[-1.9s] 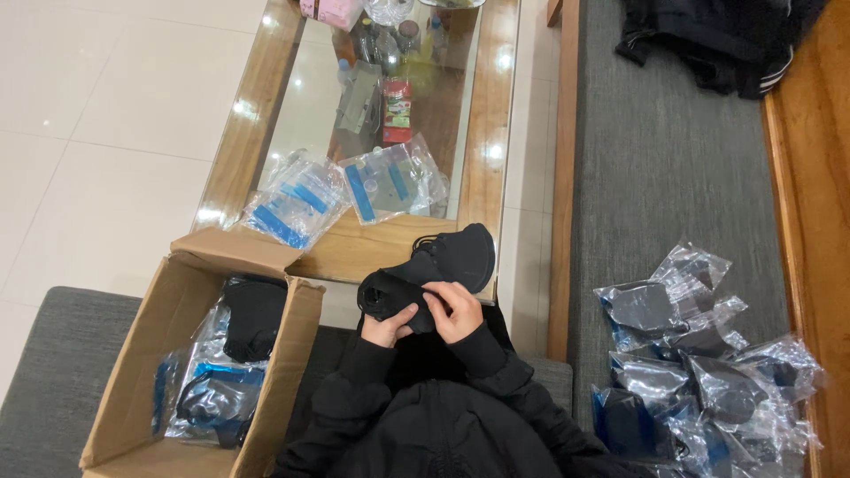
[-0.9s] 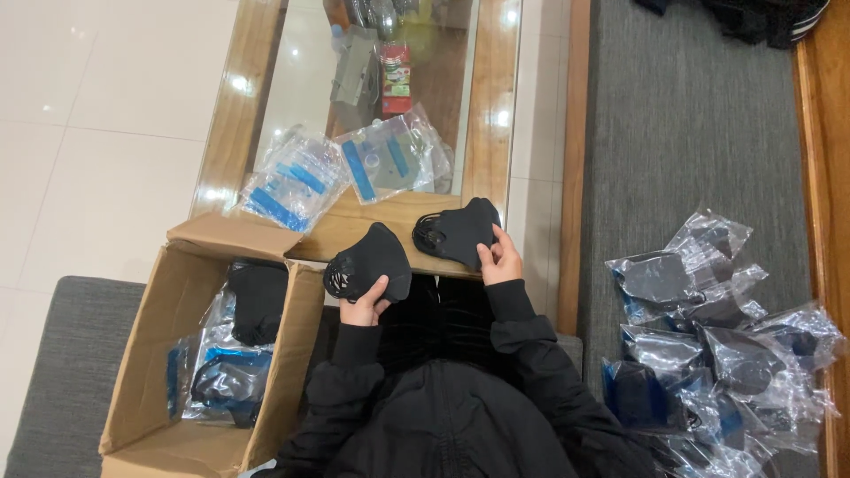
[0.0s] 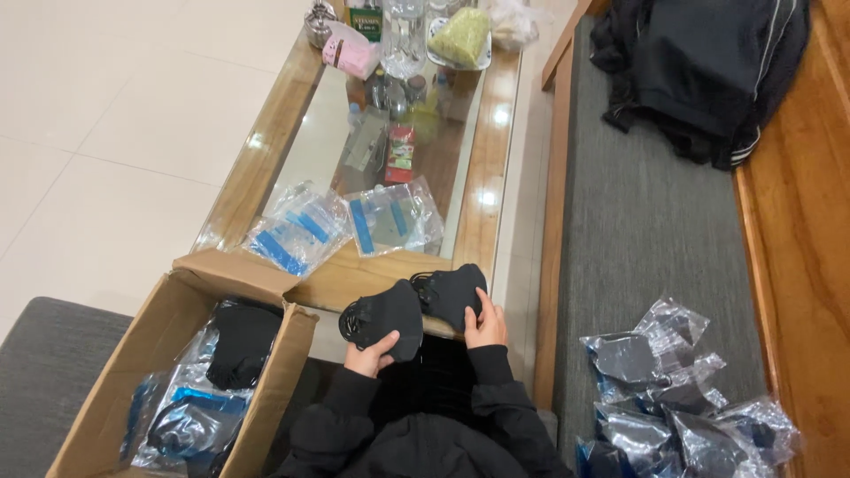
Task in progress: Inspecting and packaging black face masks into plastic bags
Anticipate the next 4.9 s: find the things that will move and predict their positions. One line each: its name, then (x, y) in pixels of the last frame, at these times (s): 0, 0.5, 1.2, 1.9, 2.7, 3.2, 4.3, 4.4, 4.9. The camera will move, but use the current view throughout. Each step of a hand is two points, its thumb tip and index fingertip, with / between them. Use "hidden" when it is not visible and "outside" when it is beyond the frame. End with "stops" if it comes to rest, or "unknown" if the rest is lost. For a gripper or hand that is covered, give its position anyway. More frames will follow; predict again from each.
stack of black face masks: (385, 320) (409, 332) (407, 342) (389, 323) (364, 315) (361, 319) (382, 319) (387, 320) (405, 327)
black face mask: (388, 319) (412, 330) (410, 341) (392, 321) (437, 295) (453, 292) stops
black face mask: hidden hidden hidden hidden (367, 314) (364, 318) (385, 318) (390, 319) (408, 326)
left hand: (406, 330)/(376, 323) (419, 343)/(413, 327) (420, 352)/(414, 341) (404, 331)/(395, 321) (388, 326)/(358, 325) (386, 327)/(353, 334) (402, 331)/(380, 327) (406, 330)/(382, 323) (428, 338)/(399, 324)
right hand: (471, 307)/(478, 289) (435, 322)/(445, 294) (437, 320)/(436, 302) (419, 336)/(420, 330) (446, 312)/(452, 307) (473, 311)/(482, 295) (470, 310)/(486, 292) (471, 310)/(489, 290) (437, 323)/(448, 291)

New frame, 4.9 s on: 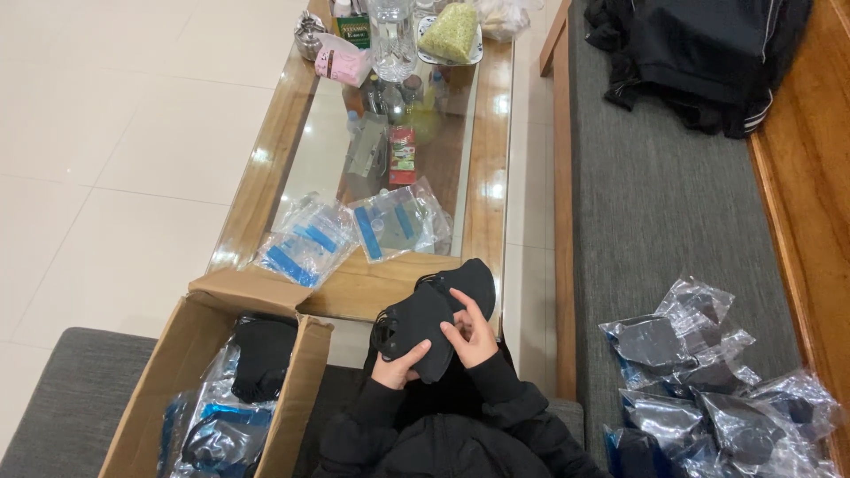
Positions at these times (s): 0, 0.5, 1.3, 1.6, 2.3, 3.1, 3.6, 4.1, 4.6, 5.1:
stack of black face masks: (414, 331) (424, 342) (406, 336) (395, 327) (378, 325) (383, 323) (396, 324) (413, 331) (420, 339) (422, 344)
black face mask: (417, 329) (427, 341) (409, 332) (399, 324) (416, 316) (463, 286) (458, 288) stops
black face mask: hidden hidden hidden hidden hidden (386, 322) (398, 323) (415, 329) (422, 338) (425, 343)
left hand: (437, 340)/(409, 328) (436, 356)/(426, 334) (427, 336)/(413, 329) (428, 334)/(405, 327) (400, 333)/(379, 326) (404, 333)/(382, 326) (417, 334)/(395, 325) (436, 343)/(412, 327) (439, 355)/(423, 336) (435, 359)/(428, 336)
right hand: (446, 323)/(454, 290) (447, 318)/(446, 296) (439, 328)/(440, 318) (430, 337)/(430, 329) (452, 318)/(446, 309) (483, 309)/(498, 293) (470, 309)/(474, 293) (442, 326)/(450, 294) (443, 319)/(447, 297) (448, 317)/(446, 304)

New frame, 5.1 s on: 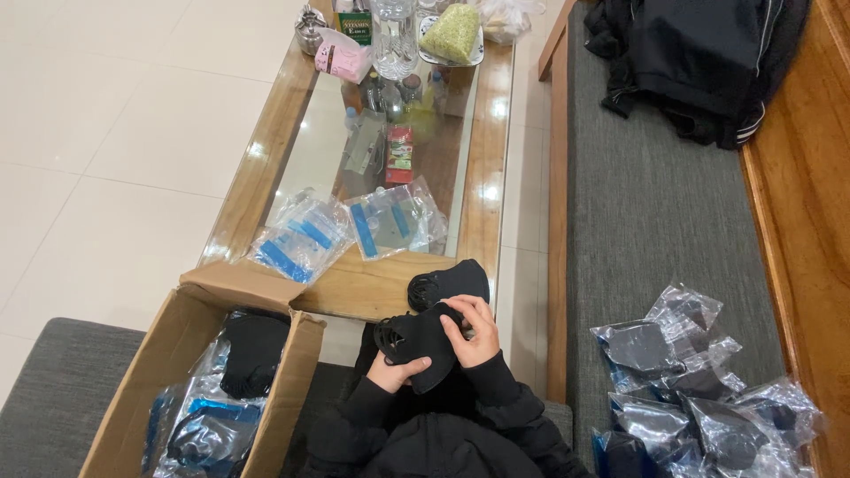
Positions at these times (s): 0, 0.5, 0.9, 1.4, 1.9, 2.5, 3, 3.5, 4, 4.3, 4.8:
stack of black face masks: (417, 344) (415, 349) (398, 337) (396, 320) (363, 319) (372, 318) (390, 319) (411, 325) (419, 339) (413, 343) (394, 328)
black face mask: (420, 343) (417, 347) (401, 332) (393, 322) (433, 296) (458, 283) stops
black face mask: hidden hidden hidden hidden (367, 316) (377, 314) (394, 317) (415, 322) (422, 336) (416, 340) (397, 324)
left hand: (429, 358)/(422, 336) (430, 360)/(422, 342) (422, 338)/(409, 328) (421, 337)/(402, 321) (388, 329)/(361, 325) (395, 331)/(370, 325) (409, 334)/(386, 328) (435, 343)/(412, 327) (437, 355)/(425, 339) (429, 353)/(420, 341) (418, 333)/(405, 325)
right hand: (444, 317)/(442, 303) (441, 318)/(441, 314) (426, 332)/(429, 324) (422, 334)/(423, 326) (449, 318)/(451, 314) (473, 314)/(483, 309) (468, 312)/(472, 300) (438, 326)/(445, 298) (445, 318)/(450, 299) (440, 319)/(446, 316) (423, 336)/(423, 326)

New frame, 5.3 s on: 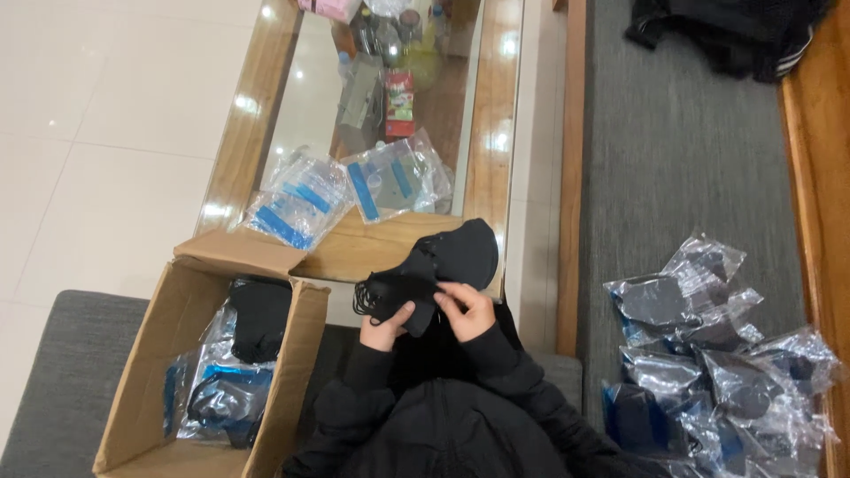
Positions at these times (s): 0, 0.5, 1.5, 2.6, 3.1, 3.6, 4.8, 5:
stack of black face masks: (397, 297) (370, 288) (384, 289) (417, 310) (410, 311) (392, 291) (379, 286) (383, 285)
black face mask: (401, 295) (457, 249) (454, 253) (454, 253) (454, 253) (454, 253) hidden hidden
black face mask: hidden (372, 288) (388, 287) (422, 307) (414, 307) (396, 287) (458, 252) (458, 250)
left hand: (419, 303)/(400, 294) (392, 296)/(365, 288) (398, 301)/(378, 293) (435, 318)/(427, 309) (431, 313)/(423, 311) (412, 298)/(400, 298) (394, 299)/(375, 291) (399, 299)/(378, 291)
right hand: (434, 295)/(435, 286) (476, 273)/(484, 261) (456, 282)/(464, 252) (445, 286)/(446, 259) (440, 289)/(443, 285) (424, 304)/(427, 298) (480, 272)/(489, 263) (483, 272)/(493, 254)

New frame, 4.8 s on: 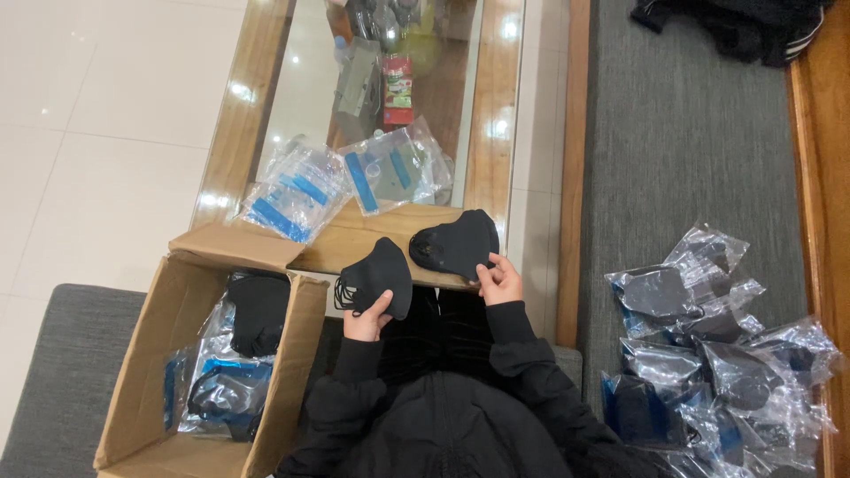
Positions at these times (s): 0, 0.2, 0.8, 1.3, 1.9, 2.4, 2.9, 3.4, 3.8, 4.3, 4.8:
stack of black face masks: (376, 280) (380, 279) (397, 296) (411, 322) (413, 344) (405, 316) (397, 310) (392, 309) (393, 304) (396, 305) (402, 311)
black face mask: (379, 279) (383, 278) (399, 295) (413, 324) (414, 347) (408, 327) (399, 321) (449, 254) (444, 261) stops
left hand: (392, 294)/(372, 285) (397, 294)/(375, 286) (413, 305)/(396, 293) (428, 341)/(414, 323) (429, 352)/(420, 337) (424, 327)/(411, 313) (417, 317)/(405, 306) (408, 317)/(397, 308) (405, 316)/(394, 305) (407, 316)/(396, 306) (413, 320)/(405, 310)
right hand: (480, 266)/(488, 257) (482, 266)/(493, 248) (464, 279)/(464, 265) (440, 314)/(445, 285) (438, 327)/(438, 311) (431, 340)/(437, 332) (430, 317)/(429, 310) (468, 268)/(476, 257) (464, 276)/(474, 255) (454, 281)/(458, 258) (423, 316)/(427, 288)

